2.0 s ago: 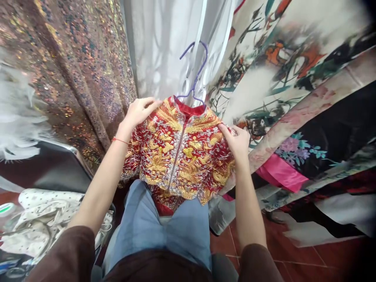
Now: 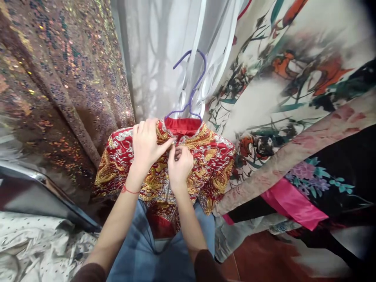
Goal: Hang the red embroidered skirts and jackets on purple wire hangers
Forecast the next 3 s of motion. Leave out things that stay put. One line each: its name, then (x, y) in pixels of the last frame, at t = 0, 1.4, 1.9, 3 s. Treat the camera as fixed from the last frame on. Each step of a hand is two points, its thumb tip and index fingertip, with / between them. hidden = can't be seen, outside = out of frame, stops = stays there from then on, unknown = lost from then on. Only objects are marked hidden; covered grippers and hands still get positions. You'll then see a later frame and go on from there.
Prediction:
red and gold embroidered jacket: (166, 163) (175, 160) (175, 159) (184, 168)
left hand: (176, 139)/(162, 121) (154, 183)/(151, 180) (156, 189)/(157, 191) (88, 163)/(103, 155)
right hand: (175, 146)/(175, 151) (166, 189)/(164, 195) (165, 196)/(165, 203) (192, 132)/(198, 139)

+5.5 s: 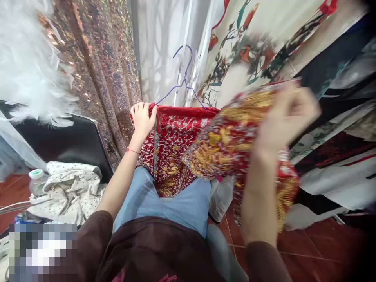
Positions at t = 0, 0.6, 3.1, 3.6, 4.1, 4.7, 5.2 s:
red and gold embroidered jacket: (241, 141) (176, 170) (163, 142) (127, 101) (17, 121) (64, 125) (57, 130)
left hand: (157, 106)/(154, 107) (179, 148)/(165, 129) unknown
right hand: (296, 76)/(264, 94) (167, 122)/(172, 130) (162, 116)/(165, 107) (118, 90)/(119, 82) (39, 148)/(16, 132) (81, 170)/(65, 160) (137, 158)/(132, 153)

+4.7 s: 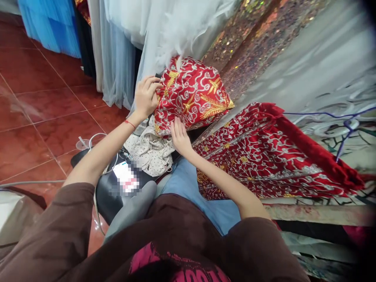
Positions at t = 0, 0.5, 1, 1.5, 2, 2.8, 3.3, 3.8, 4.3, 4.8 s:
red embroidered skirt: (267, 157) (267, 157) (263, 168) (261, 170) (255, 164) (266, 172) (268, 172) (269, 173) (265, 172) (264, 168)
left hand: (160, 92)/(166, 86) (249, 127)/(248, 124) (297, 118)/(283, 119) (296, 129)/(287, 123) (290, 132)/(288, 124) (287, 133)/(290, 125) (288, 134)/(291, 125) (281, 137)/(290, 125) (264, 133)/(288, 124) (264, 129)/(288, 123)
right hand: (174, 137)/(170, 122) (215, 153)/(212, 146) (259, 145)/(258, 141) (256, 154)/(249, 152) (233, 168)/(230, 166) (283, 136)/(274, 135) (285, 141)/(286, 146) (297, 147)/(293, 149) (310, 153)/(301, 149) (253, 161)/(246, 166)

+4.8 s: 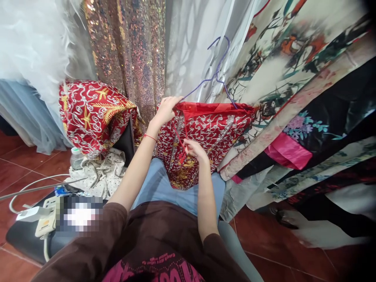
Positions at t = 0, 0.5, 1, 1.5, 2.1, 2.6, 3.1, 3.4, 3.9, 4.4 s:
left hand: (171, 111)/(184, 99) (182, 111)/(185, 100) (184, 104)/(184, 102) (187, 96)/(183, 102) (188, 99)/(184, 103) (183, 102)/(182, 103) (179, 110)/(182, 99) (182, 101)/(181, 98) (165, 98)/(170, 93) (158, 98)/(158, 93)
right hand: (184, 139)/(183, 145) (181, 146)/(179, 145) (182, 109)/(183, 115) unknown

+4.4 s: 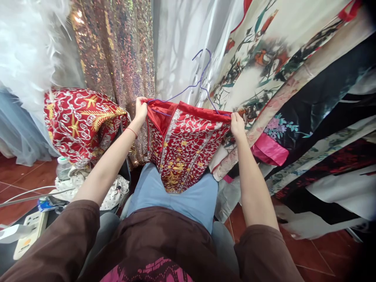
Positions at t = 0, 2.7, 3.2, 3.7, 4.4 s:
red embroidered skirt: (185, 145) (84, 35) (75, 124) (74, 129) outside
right hand: (232, 110)/(230, 119) (102, 39)/(99, 29) (76, 133)/(48, 119) (72, 154)/(60, 127) outside

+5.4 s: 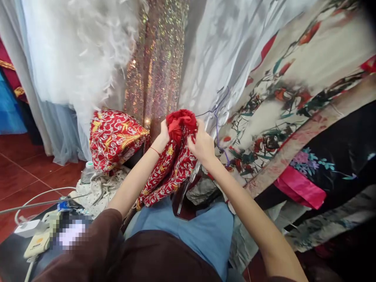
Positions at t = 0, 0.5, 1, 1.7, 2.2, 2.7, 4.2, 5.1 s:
red embroidered skirt: (172, 161) (176, 175) (189, 175) (194, 171) (193, 172) (191, 170) (202, 167) (206, 165)
left hand: (168, 116)/(174, 118) (175, 130)/(175, 134) unknown
right hand: (190, 135)/(190, 122) (202, 173)/(198, 172) (230, 184)/(227, 182) (241, 174)/(237, 177) (244, 166)/(240, 168) (242, 164)/(238, 164) (238, 137)/(236, 142) (239, 142)/(240, 144)

